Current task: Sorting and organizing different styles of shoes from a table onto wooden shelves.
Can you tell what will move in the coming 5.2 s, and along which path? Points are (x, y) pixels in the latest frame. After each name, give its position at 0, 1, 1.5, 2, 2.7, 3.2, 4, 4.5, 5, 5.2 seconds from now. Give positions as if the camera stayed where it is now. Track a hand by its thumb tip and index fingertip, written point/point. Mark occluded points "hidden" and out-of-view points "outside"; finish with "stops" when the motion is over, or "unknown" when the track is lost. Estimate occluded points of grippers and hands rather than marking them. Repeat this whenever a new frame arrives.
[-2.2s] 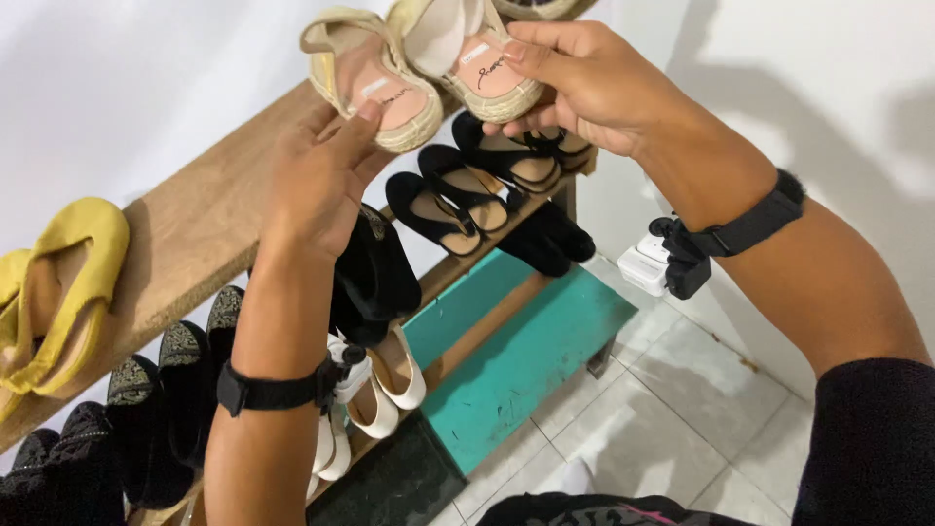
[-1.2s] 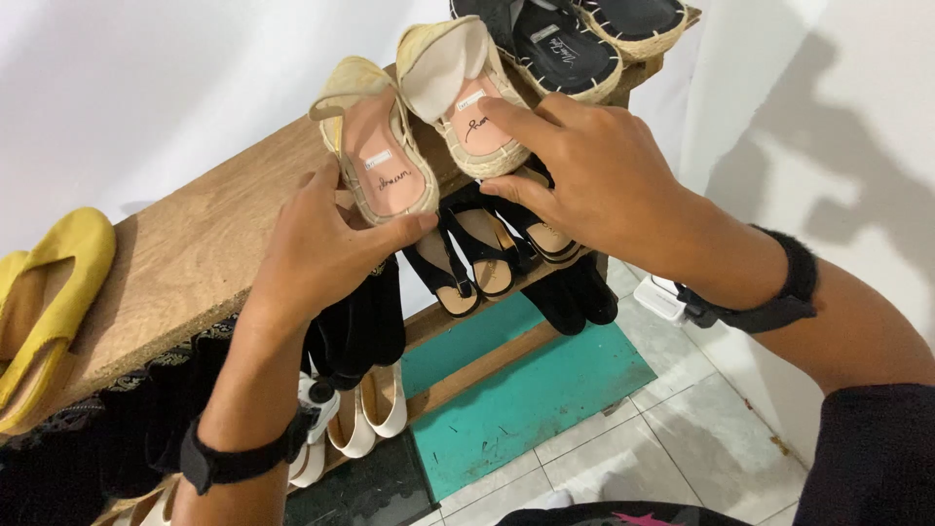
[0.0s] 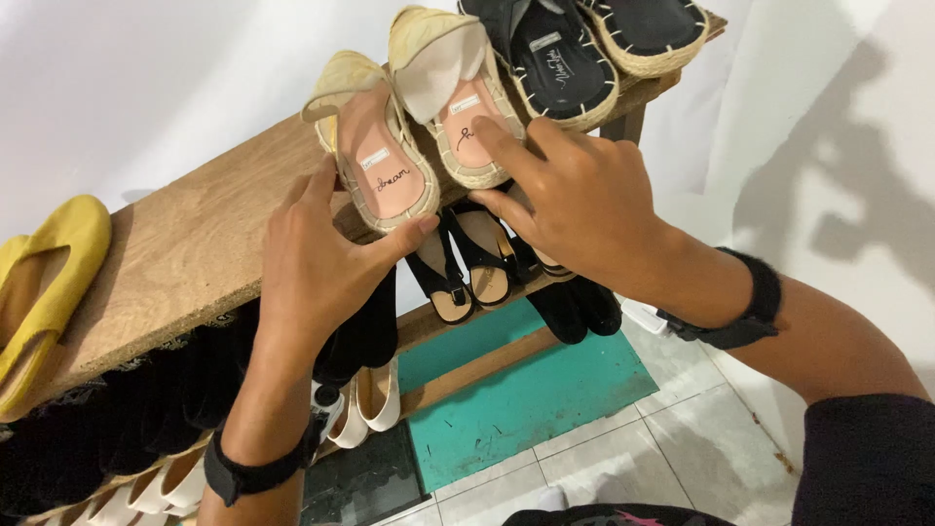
cream espadrille mule with pink insole: (373, 142) (373, 146) (378, 149) (379, 150) (391, 213) hidden hidden hidden hidden hidden
cream espadrille mule with pink insole: (456, 95) (454, 110) (457, 118) (456, 122) (461, 183) hidden hidden hidden hidden hidden
left hand: (435, 231)/(331, 163) (383, 175)/(337, 144) (380, 173)/(340, 138) (379, 171)/(341, 135) (309, 326)/(270, 300) outside outside outside outside outside
right hand: (477, 198)/(480, 125) (487, 203)/(461, 117) (474, 202)/(464, 129) (481, 200)/(467, 128) (476, 306)/(469, 274) outside outside outside outside outside

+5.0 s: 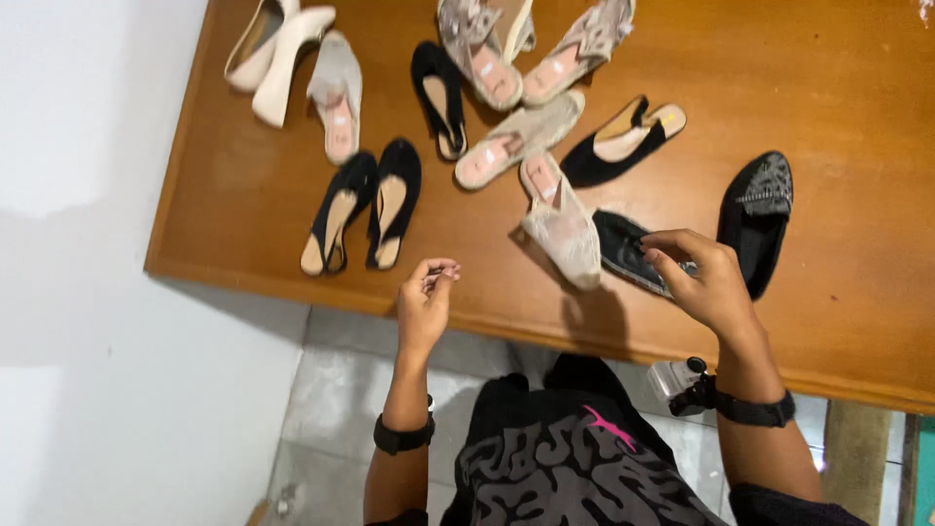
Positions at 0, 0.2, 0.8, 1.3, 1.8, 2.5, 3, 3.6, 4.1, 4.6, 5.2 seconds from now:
floral embroidered mesh mule: (478, 47) (478, 47) (478, 47) (481, 46) (471, 61) (441, 193) (430, 245) stops
floral embroidered mesh mule: (581, 47) (581, 47) (581, 47) (587, 53) (560, 61) (508, 173) (488, 231) (491, 232) (495, 239) (495, 235) (480, 225)
left hand: (448, 268)/(453, 264) (450, 190)/(455, 187) (490, 99)/(474, 94) (508, 95)/(483, 93) (475, 114)/(464, 110) (438, 256)/(430, 240) (422, 303)/(413, 283) (426, 279)/(412, 262) stops
right hand: (651, 251)/(648, 239) (631, 160)/(630, 150) (576, 66)/(575, 66) (557, 83)/(586, 80) (578, 80)/(602, 70) (533, 208)/(543, 192) (504, 273)/(515, 256) (476, 286)/(515, 252) (475, 290)/(508, 251) (484, 297)/(523, 250) (465, 277)/(505, 241)

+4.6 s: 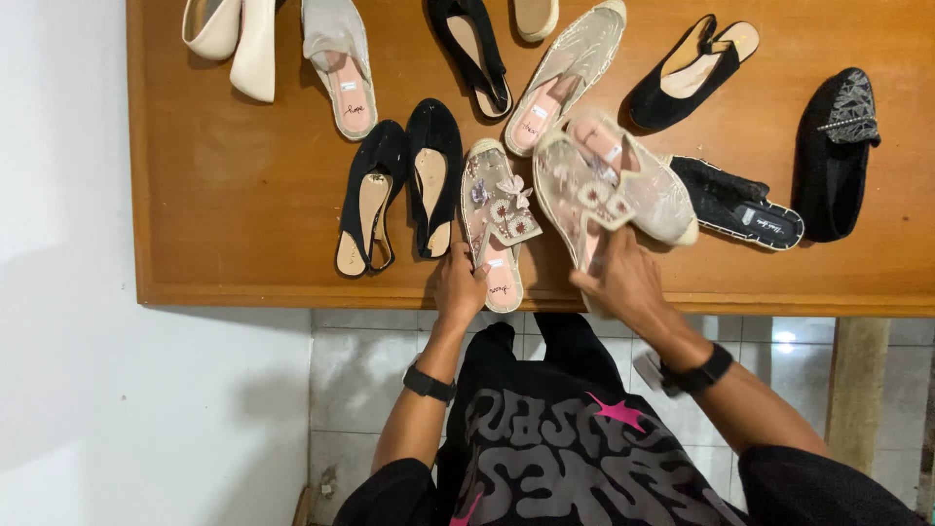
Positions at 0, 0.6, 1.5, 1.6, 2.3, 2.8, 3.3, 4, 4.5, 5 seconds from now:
floral embroidered mesh mule: (494, 224) (493, 221) (497, 221) (497, 222) (512, 225) (493, 233) (598, 249) outside outside outside
floral embroidered mesh mule: (577, 209) (550, 198) (551, 200) (552, 199) (558, 199) (560, 209) (682, 236) outside outside outside
left hand: (487, 267)/(468, 250) (483, 266)/(469, 252) (490, 248)/(470, 247) (483, 248)/(472, 248) (511, 256)/(485, 252) (490, 265)/(481, 254) (590, 295)/(573, 271) outside outside outside
right hand: (573, 280)/(612, 221) (539, 258)/(579, 212) (539, 280)/(575, 234) (540, 283)/(576, 235) (543, 281)/(587, 244) (552, 291)/(587, 253) (643, 333)/(682, 281) outside outside outside

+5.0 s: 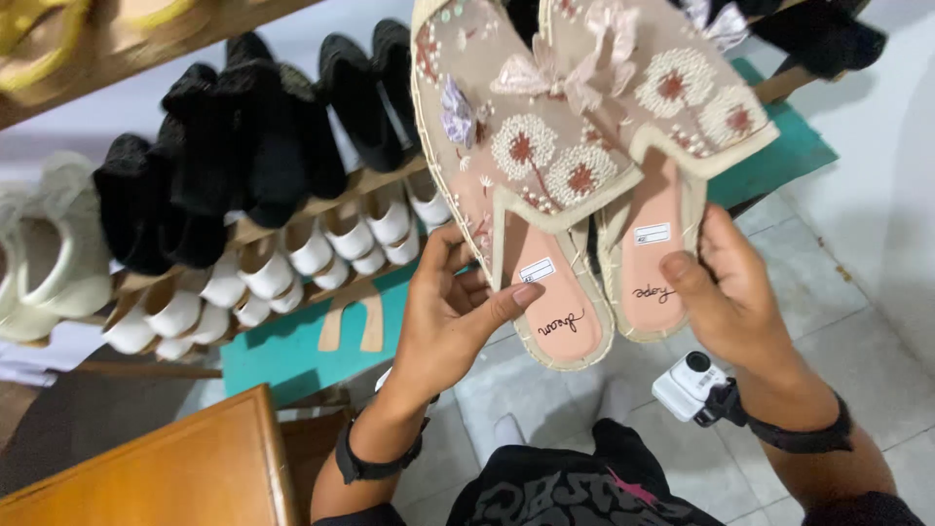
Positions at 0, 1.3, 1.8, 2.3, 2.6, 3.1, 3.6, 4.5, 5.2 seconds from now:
floral embroidered mesh mule: (514, 168) outside outside outside outside outside outside hidden hidden
floral embroidered mesh mule: (650, 131) hidden outside outside outside outside outside hidden hidden
left hand: (526, 292)/(494, 231) outside outside outside outside outside outside outside outside

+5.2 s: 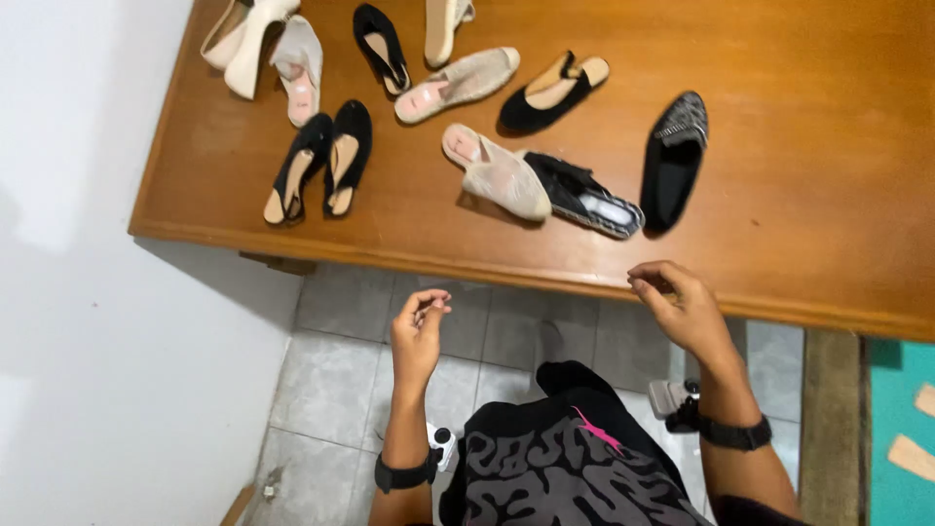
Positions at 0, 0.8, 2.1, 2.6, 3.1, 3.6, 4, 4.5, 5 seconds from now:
black slingback flat: (297, 169) (297, 169) (364, 163) (420, 170) (441, 170) (440, 168) (438, 168) (437, 161) (442, 155)
black slingback flat: (346, 156) (348, 137) (405, 147) (476, 150) (479, 157) (478, 159) (479, 143) stops
left hand: (439, 300)/(444, 295) (356, 180)/(327, 163) (378, 177)/(348, 171) (428, 185)/(401, 170) (436, 177)/(419, 167) (432, 179)/(416, 164) (417, 179)/(416, 168) (415, 174)/(416, 173) (421, 172)/(423, 165)
right hand: (637, 282)/(637, 272) (488, 114)/(492, 110) (412, 190)/(433, 139) (478, 197)/(510, 167) (469, 208)/(507, 186) (478, 216)/(501, 199) (501, 184)/(511, 187) (587, 88)/(578, 62) (576, 83)/(563, 67)

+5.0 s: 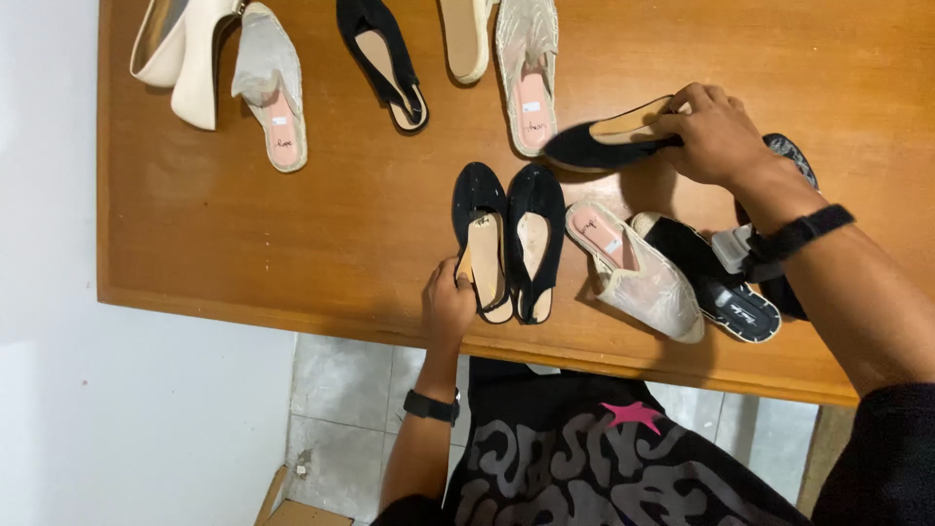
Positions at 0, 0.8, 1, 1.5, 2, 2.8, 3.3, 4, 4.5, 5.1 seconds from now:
black slingback flat: (482, 241) (494, 232) (476, 239) (405, 244) (414, 244) (410, 240) (413, 238) (420, 240) (410, 233) (578, 264)
black slingback flat: (621, 136) (596, 180) (561, 195) (468, 213) (472, 232) stops
black slingback flat: (381, 60) (381, 60) (381, 60) (381, 60) (376, 62) (479, 72) (651, 114) (656, 119) (631, 181) (643, 273)
left hand: (460, 271)/(460, 257) (469, 263)/(467, 245) (447, 270)/(453, 256) (383, 275)/(384, 260) (389, 273)/(393, 265) (399, 259)/(388, 257) (399, 258)/(393, 260) (420, 261)/(405, 258) (404, 256)/(403, 249) (557, 296)/(557, 283)
right hand: (662, 152)/(644, 127) (593, 218)/(609, 209) (560, 240)/(575, 231) (448, 249)/(457, 232) (401, 132)/(419, 115) (472, 116)/(502, 100) (634, 167)/(677, 157) (649, 167)/(682, 153) (625, 249)/(671, 228) (591, 343)/(640, 305)

